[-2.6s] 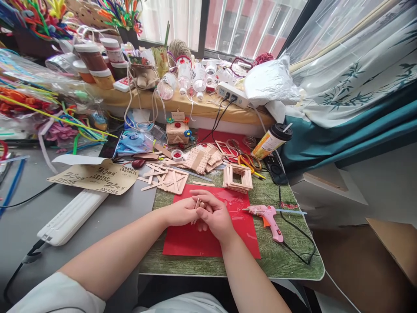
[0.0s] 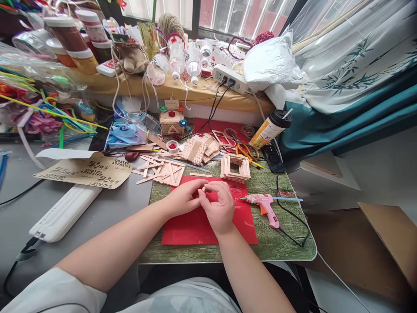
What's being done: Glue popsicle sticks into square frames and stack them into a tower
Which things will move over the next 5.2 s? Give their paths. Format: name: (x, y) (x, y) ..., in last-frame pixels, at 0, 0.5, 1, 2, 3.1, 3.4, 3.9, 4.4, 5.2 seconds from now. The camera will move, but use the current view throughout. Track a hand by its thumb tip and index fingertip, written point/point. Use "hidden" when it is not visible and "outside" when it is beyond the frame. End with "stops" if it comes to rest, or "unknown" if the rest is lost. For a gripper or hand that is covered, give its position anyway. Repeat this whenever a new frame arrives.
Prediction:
small bundle of popsicle sticks: (203, 189) (200, 190) (201, 189) (204, 187) (207, 188) (206, 188) (206, 189) (208, 188) (211, 185)
left hand: (205, 197)/(211, 192) (205, 195)/(210, 196) (204, 198)/(210, 201) (206, 194)/(199, 189) (204, 192)/(207, 193) (206, 193)/(204, 193) (202, 196)/(196, 195) (205, 198)/(200, 194) (204, 192)/(202, 189)
right hand: (202, 191)/(203, 190) (202, 191)/(199, 187) (198, 192)/(201, 180) (204, 187)/(203, 183) (202, 189)/(201, 184) (202, 188)/(201, 188) (203, 188)/(200, 189) (203, 188)/(203, 190) (222, 177)/(221, 182)

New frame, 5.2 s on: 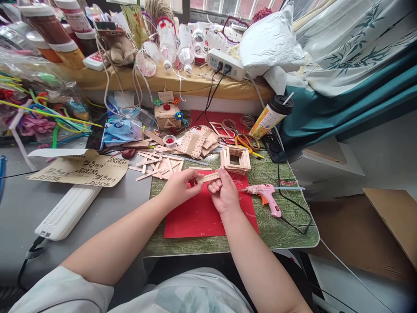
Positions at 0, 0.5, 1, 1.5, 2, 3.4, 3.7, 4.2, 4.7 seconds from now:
small bundle of popsicle sticks: (209, 177) (211, 175) (206, 181) (207, 182) (202, 177) (200, 179) (202, 187) (204, 189) (201, 182)
left hand: (203, 185)/(201, 182) (206, 187)/(203, 180) (206, 200)/(211, 185) (205, 202)/(212, 188) (204, 190)/(205, 193) (204, 184)/(205, 187) (207, 189)/(204, 196) (209, 191)/(208, 192) (207, 190)/(204, 193)
right hand: (220, 169)/(219, 174) (218, 170)/(216, 168) (211, 173)/(209, 164) (211, 174)/(208, 163) (204, 177)/(199, 174) (199, 178)/(196, 173) (201, 179)/(196, 175) stops

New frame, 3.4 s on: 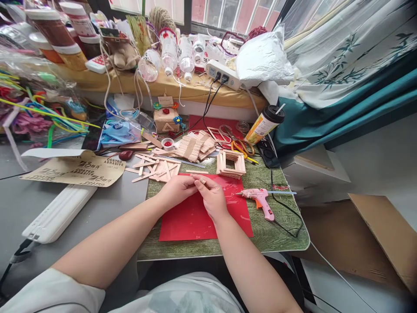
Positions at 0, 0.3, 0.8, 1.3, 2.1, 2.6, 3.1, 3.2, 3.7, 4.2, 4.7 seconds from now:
small bundle of popsicle sticks: (197, 182) (199, 189) (200, 192) (198, 185) (140, 150) hidden hidden hidden hidden hidden hidden
left hand: (201, 187)/(201, 190) (204, 192)/(201, 199) (206, 194)/(205, 195) (203, 193)/(201, 196) (150, 156)/(148, 149) unknown
right hand: (196, 181)/(193, 176) (198, 182)/(193, 178) (202, 179)/(196, 178) (199, 179)/(194, 177) (214, 178)/(206, 178) (226, 174)/(219, 175) (221, 174)/(217, 176) (221, 174)/(217, 176) (218, 175)/(215, 177) stops

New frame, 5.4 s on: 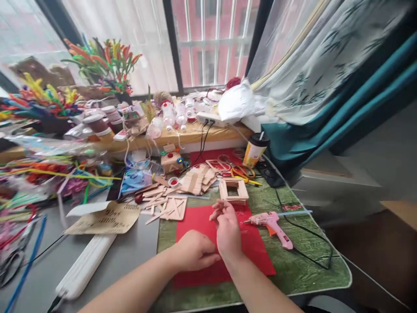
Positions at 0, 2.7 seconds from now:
yellow drink cup with black lid and straw: (255, 150) (210, 308)
square popsicle stick panel: (173, 208) (183, 207)
left hand: (219, 257)/(206, 259) (179, 209)/(176, 208)
right hand: (218, 212)/(219, 201) (210, 309)/(212, 271)

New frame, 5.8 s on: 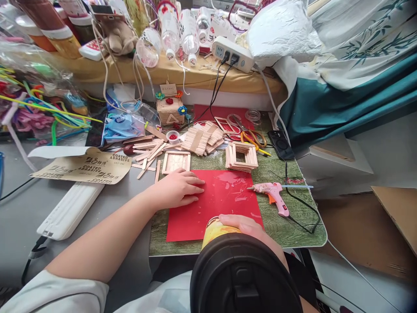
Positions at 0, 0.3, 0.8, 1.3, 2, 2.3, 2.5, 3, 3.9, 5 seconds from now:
stack of square popsicle stick frames: (241, 157) (241, 157) (241, 157) (241, 157) (241, 157) (241, 157) (241, 157) (239, 153) (242, 153) (252, 158)
left hand: (198, 199)/(205, 195) (192, 187)/(196, 183) (194, 187)/(199, 186) (200, 191)/(201, 195) (199, 190)/(200, 193) (199, 189)/(201, 193) (199, 190)/(201, 194) (187, 175)/(186, 174) (186, 175)/(189, 171) (181, 169)/(181, 170)

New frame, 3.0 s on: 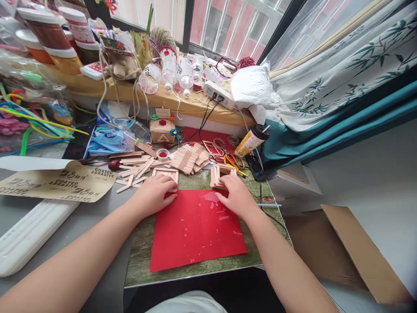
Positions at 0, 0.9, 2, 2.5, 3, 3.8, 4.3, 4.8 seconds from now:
stack of square popsicle stick frames: (223, 175) (226, 175) (234, 180) stops
small bunch of popsicle sticks: hidden hidden hidden (141, 165) (138, 152) (189, 229) (190, 217) (191, 207)
left hand: (175, 194)/(174, 193) (174, 194)/(177, 190) (170, 189)/(169, 189) (145, 171)/(145, 169) (143, 161)/(145, 161) (196, 225)/(201, 219) unknown
right hand: (220, 191)/(219, 183) (227, 190)/(218, 167) (186, 215)/(181, 203) (189, 214)/(184, 204) (192, 212)/(187, 205) (181, 221)/(173, 212) (179, 214)/(170, 195) (181, 211)/(171, 196)

